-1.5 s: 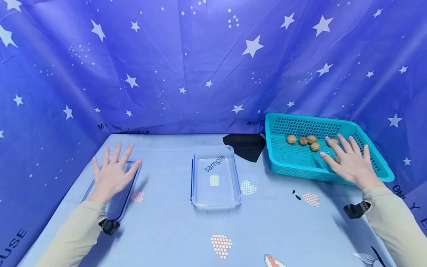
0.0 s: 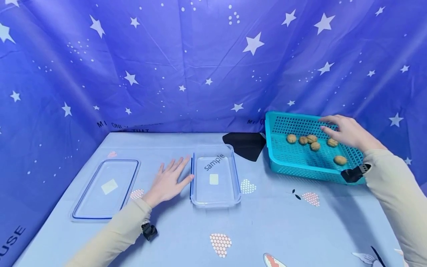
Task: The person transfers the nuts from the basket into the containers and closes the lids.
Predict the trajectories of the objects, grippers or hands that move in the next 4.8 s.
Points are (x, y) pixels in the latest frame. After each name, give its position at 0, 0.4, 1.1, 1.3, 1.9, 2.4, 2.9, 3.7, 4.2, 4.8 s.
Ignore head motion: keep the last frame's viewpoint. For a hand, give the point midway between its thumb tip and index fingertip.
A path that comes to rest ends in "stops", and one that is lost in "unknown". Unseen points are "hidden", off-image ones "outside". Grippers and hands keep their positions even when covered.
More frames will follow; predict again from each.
light brown walnut: (292, 139) (292, 139) (292, 139) (292, 139) (292, 139) (290, 138) (288, 142) (286, 137) (285, 133) (278, 130)
left hand: (193, 166) (198, 170) (202, 168) stops
right hand: (323, 124) (319, 122) (304, 125) (300, 124) (299, 132) (296, 136) (291, 141) (290, 137) (289, 132) (282, 129)

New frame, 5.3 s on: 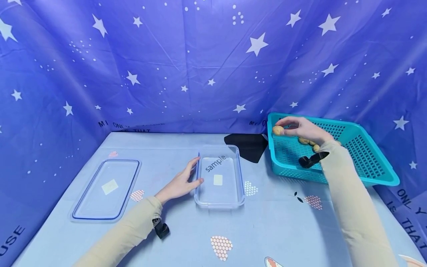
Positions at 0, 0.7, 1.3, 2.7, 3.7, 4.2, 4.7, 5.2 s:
light brown walnut: (278, 131) (259, 136) (243, 141) (211, 154) (207, 161) (211, 171) stops
right hand: (282, 128) (263, 135) (247, 141) (214, 154) (212, 155) (216, 153) (220, 152) (226, 156)

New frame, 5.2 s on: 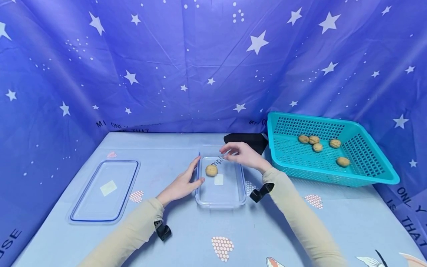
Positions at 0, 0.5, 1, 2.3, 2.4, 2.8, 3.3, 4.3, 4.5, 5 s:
right hand: (226, 156) (239, 150) (259, 142) (306, 150) (309, 152) (319, 155) (328, 160) (330, 172) (328, 169) (327, 161)

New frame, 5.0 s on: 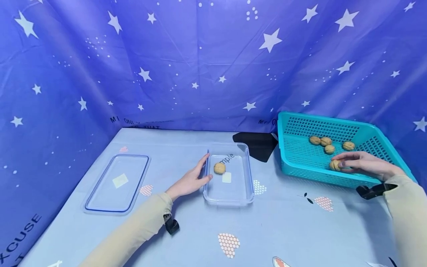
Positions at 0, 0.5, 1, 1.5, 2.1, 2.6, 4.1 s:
light brown walnut: (336, 165) (327, 157) (319, 153) (307, 152) (285, 150) (267, 151) (231, 146)
right hand: (340, 163) (332, 155) (324, 152) (311, 150) (289, 148) (271, 150) (234, 145)

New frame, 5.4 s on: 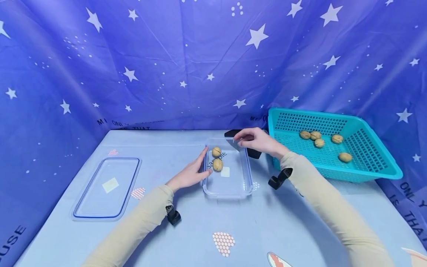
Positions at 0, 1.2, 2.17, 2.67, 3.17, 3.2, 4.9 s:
right hand: (239, 142) (276, 128) (300, 121) (313, 120) (320, 123) (320, 123) unknown

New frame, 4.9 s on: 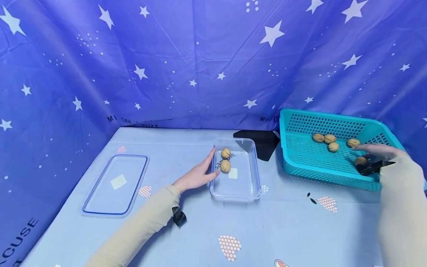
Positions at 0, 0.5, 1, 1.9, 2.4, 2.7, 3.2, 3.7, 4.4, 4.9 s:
light brown walnut: (361, 162) (353, 154) (345, 146) (336, 135) (324, 132) (316, 131) (304, 133) (292, 137) (279, 133) (264, 135)

